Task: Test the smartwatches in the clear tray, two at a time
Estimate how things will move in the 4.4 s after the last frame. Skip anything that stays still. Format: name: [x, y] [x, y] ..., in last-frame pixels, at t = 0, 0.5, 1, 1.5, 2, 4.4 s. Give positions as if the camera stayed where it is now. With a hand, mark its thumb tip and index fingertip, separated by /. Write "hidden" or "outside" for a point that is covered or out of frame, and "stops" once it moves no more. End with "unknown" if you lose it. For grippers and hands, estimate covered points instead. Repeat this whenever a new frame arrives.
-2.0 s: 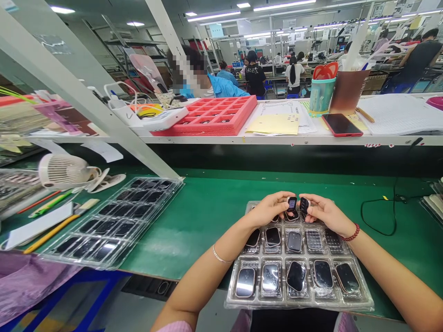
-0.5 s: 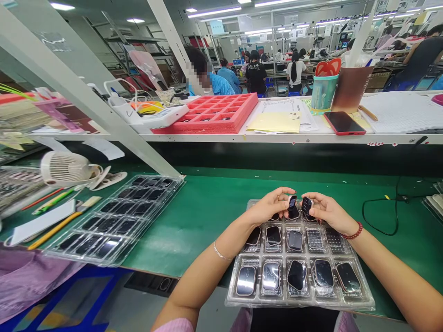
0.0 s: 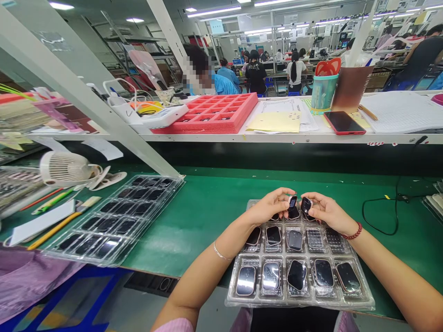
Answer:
square black-screen smartwatch: [293, 202] [293, 200] [288, 197] [296, 204] [305, 196] [309, 201]
square black-screen smartwatch: [306, 205] [306, 202] [309, 203] [315, 237] [316, 230] [316, 230]
square black-screen smartwatch: [246, 280] [246, 280] [246, 280] [246, 280] [246, 280] [256, 294]
left hand: [293, 204]/[295, 195] [293, 202]/[295, 194] [288, 204]/[293, 188] [298, 217]/[300, 195] [287, 201]/[290, 185] [246, 318]/[255, 311]
right hand: [307, 211]/[301, 199] [307, 207]/[302, 195] [309, 207]/[303, 195] [307, 219]/[302, 210] [308, 195]/[301, 187] [306, 205]/[300, 194]

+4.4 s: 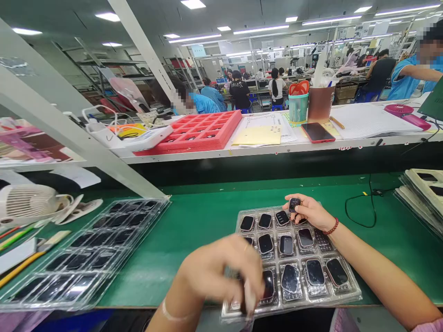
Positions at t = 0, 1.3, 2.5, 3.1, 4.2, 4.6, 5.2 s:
square black-screen smartwatch: [295, 205] [322, 230] [322, 230] hidden hidden hidden hidden
square black-screen smartwatch: [245, 295] [270, 208] stops
square black-screen smartwatch: [267, 284] [281, 256] [290, 200] [293, 204] stops
left hand: [236, 317]/[246, 313] [270, 209]/[275, 197] [272, 200]/[277, 196] [272, 217]/[278, 201] [274, 217]/[278, 199] [275, 215]/[278, 198] [277, 215]/[277, 194]
right hand: [291, 209]/[286, 199] [280, 255]/[277, 250] [290, 198]/[283, 192] [289, 205]/[284, 199] [291, 204]/[283, 198] [288, 212]/[284, 201] [289, 214]/[283, 200]

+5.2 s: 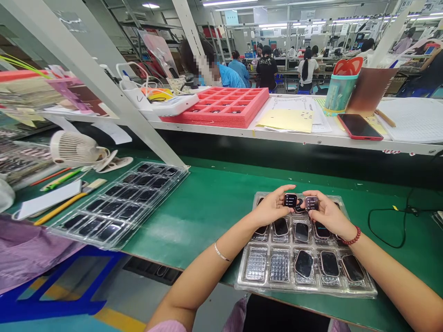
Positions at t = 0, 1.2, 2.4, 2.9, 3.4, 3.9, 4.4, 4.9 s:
left hand: [295, 211]/[297, 189] [293, 208]/[295, 196] [294, 205]/[296, 202] [292, 204]/[294, 195] [294, 201]/[295, 199] [294, 202]/[295, 199] [293, 205]/[295, 197] [290, 206]/[293, 195]
right hand: [308, 213]/[303, 196] [309, 210]/[303, 195] [308, 205]/[301, 200] [308, 209]/[301, 197] [309, 203]/[301, 200] [308, 204]/[301, 200] [309, 205]/[302, 198] [307, 211]/[299, 201]

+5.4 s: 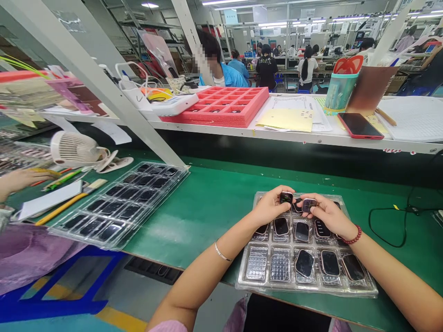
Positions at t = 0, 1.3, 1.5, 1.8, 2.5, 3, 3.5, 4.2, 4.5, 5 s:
left hand: [292, 207]/[295, 194] [292, 208]/[295, 195] [292, 206]/[295, 198] [288, 210]/[295, 193] [293, 207]/[296, 195] [291, 207]/[295, 194] [295, 204]/[295, 196] [291, 195]/[293, 196] [293, 201]/[295, 193] [292, 207]/[294, 194]

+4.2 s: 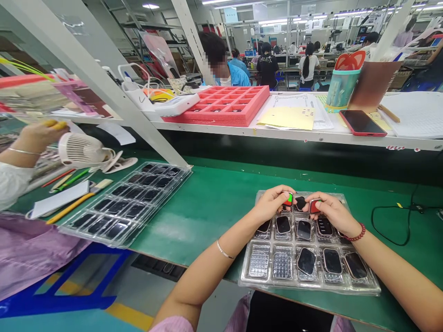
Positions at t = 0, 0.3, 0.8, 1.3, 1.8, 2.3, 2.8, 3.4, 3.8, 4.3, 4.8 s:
square black-screen smartwatch: [288, 199] [289, 198] [288, 197] [290, 197] [292, 200] [292, 201] [289, 198] [289, 197] [285, 184] [288, 193] [291, 199]
square black-screen smartwatch: [315, 206] [314, 203] [313, 204] [315, 203] [318, 203] [318, 205] [312, 202] [312, 202] [322, 187] [317, 196] [317, 202]
left hand: [293, 193]/[295, 195] [294, 199]/[297, 191] [294, 205]/[296, 192] [294, 205]/[298, 189] [294, 199]/[300, 193] [294, 196]/[301, 196] [295, 205]/[297, 193] [295, 208]/[297, 191] [281, 180]/[293, 185] [295, 205]/[295, 186] [296, 205]/[299, 188]
right hand: [312, 202]/[306, 203] [310, 206]/[306, 199] [310, 210]/[305, 199] [310, 210]/[305, 197] [311, 207]/[310, 203] [314, 203]/[310, 202] [311, 211]/[304, 197] [310, 211]/[303, 193] [327, 184]/[311, 187] [314, 204]/[310, 190] [310, 207]/[308, 198]

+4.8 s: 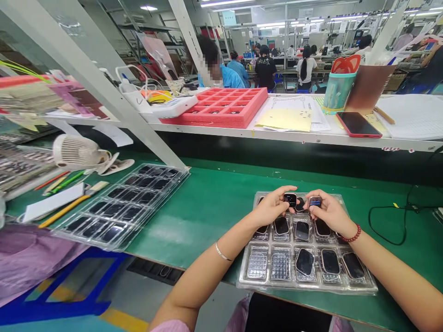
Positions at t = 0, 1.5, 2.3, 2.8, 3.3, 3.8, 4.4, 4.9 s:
square black-screen smartwatch: [289, 200] [289, 202] [290, 201] [287, 201] [289, 204] [291, 207] [295, 217] [258, 272]
square black-screen smartwatch: [315, 203] [313, 206] [313, 205] [312, 206] [316, 202] hidden [320, 215] [397, 272]
left hand: [294, 206]/[297, 189] [296, 207]/[298, 197] [292, 209]/[299, 194] [285, 220]/[295, 196] unknown
right hand: [308, 207]/[306, 199] [308, 209]/[303, 200] [309, 213]/[304, 203] [309, 212]/[304, 203] [325, 195]/[309, 188] unknown

